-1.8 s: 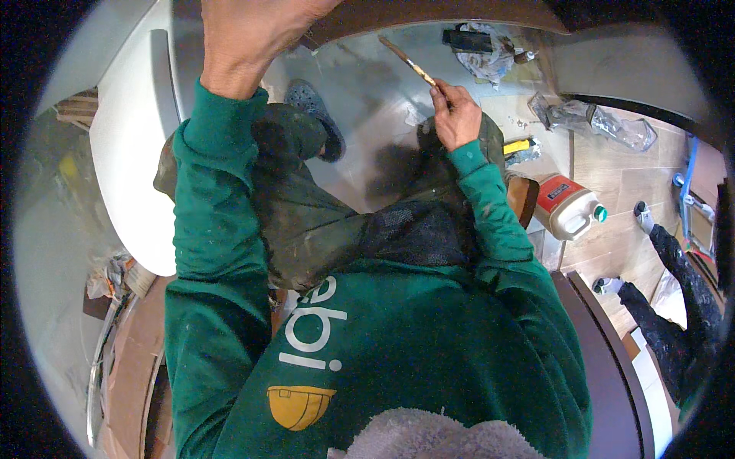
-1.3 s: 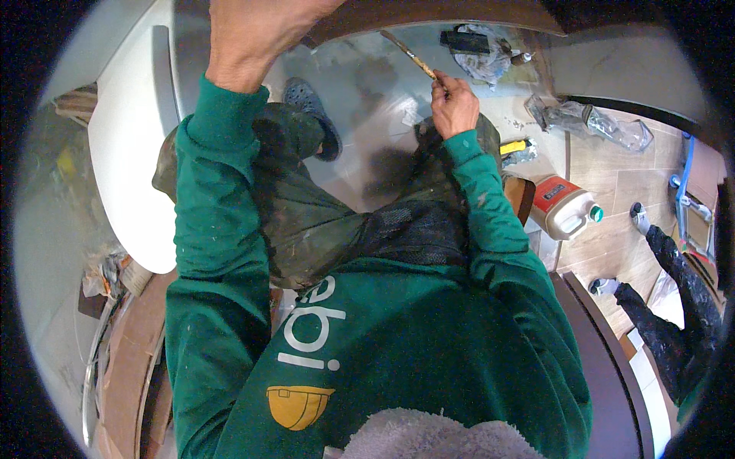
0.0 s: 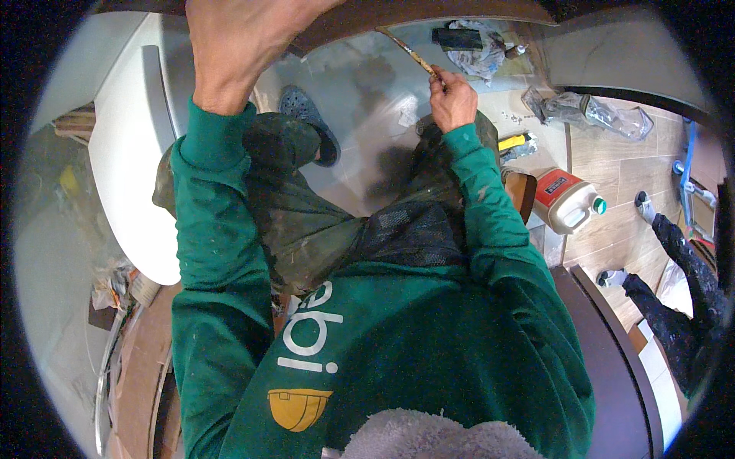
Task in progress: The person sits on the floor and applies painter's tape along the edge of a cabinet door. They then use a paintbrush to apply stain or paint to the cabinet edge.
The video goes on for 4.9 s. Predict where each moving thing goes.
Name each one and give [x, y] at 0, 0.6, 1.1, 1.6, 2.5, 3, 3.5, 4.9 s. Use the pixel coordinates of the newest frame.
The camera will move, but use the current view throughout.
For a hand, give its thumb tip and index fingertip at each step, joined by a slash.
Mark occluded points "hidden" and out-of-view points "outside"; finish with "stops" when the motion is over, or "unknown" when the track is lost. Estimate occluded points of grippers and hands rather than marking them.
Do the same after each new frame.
thin wooden paintbrush: [415, 56] [437, 54] [426, 60] [425, 56] [453, 58] [460, 62] [469, 68] [448, 62]
right hand: [433, 77]/[434, 67] [452, 77]/[454, 66] [443, 81]/[445, 71] [443, 79]/[443, 69] [466, 82]/[467, 71] [473, 82]/[475, 74] [473, 96]/[471, 89] [450, 89]/[449, 82]

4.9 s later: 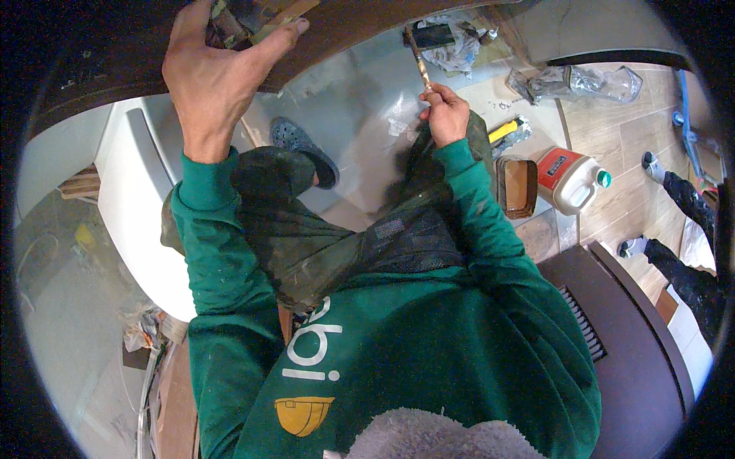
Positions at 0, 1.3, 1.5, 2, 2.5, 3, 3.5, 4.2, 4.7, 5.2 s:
thin wooden paintbrush: [420, 65] [418, 64] [417, 69] [401, 84] [524, 41] [495, 27] [477, 73] [472, 92] [430, 106] [360, 90]
small clear plastic cup of brown stain: [255, 21] [262, 19] [263, 17] [270, 16] [397, 34] [410, 39] [392, 29] [366, 18] hidden hidden
left hand: [302, 22]/outside [300, 24]/outside [299, 23]/outside [303, 23]/outside [401, 69]/outside [410, 76]/outside [406, 63]/outside [386, 47]/outside outside outside
right hand: [427, 92]/[426, 85] [423, 89]/[420, 82] [423, 94]/[419, 88] [414, 111]/[410, 104] [599, 108]/[592, 74] [565, 84]/[550, 60] [542, 135]/[536, 109] [519, 139]/[516, 118] [460, 143]/[457, 131] [384, 106]/[381, 96]

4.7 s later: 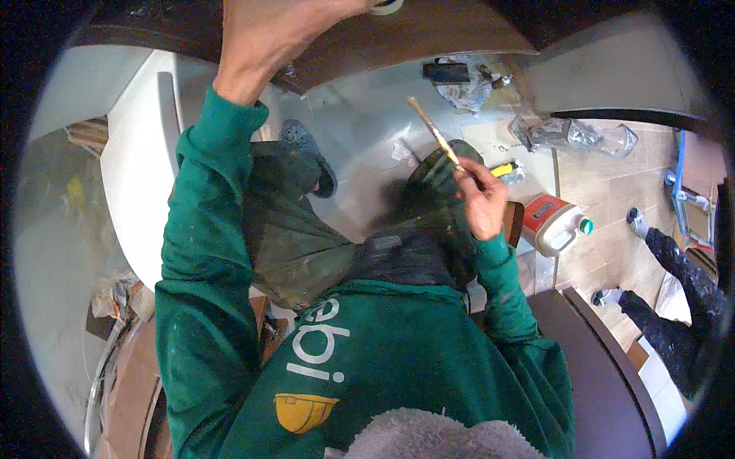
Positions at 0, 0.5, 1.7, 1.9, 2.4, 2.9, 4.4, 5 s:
thin wooden paintbrush: [438, 137] [376, 110] [357, 101] [342, 110] [430, 110] [353, 115] [358, 111] [343, 118]
left hand: outside [349, 10]/outside outside outside [346, 11]/outside stops
right hand: [459, 175]/[458, 163] [395, 129]/[394, 120] [331, 85]/[318, 93] [315, 95]/[301, 102] [426, 133]/[420, 132] [367, 132]/[370, 124] [371, 128]/[371, 126] [356, 135]/[354, 132]

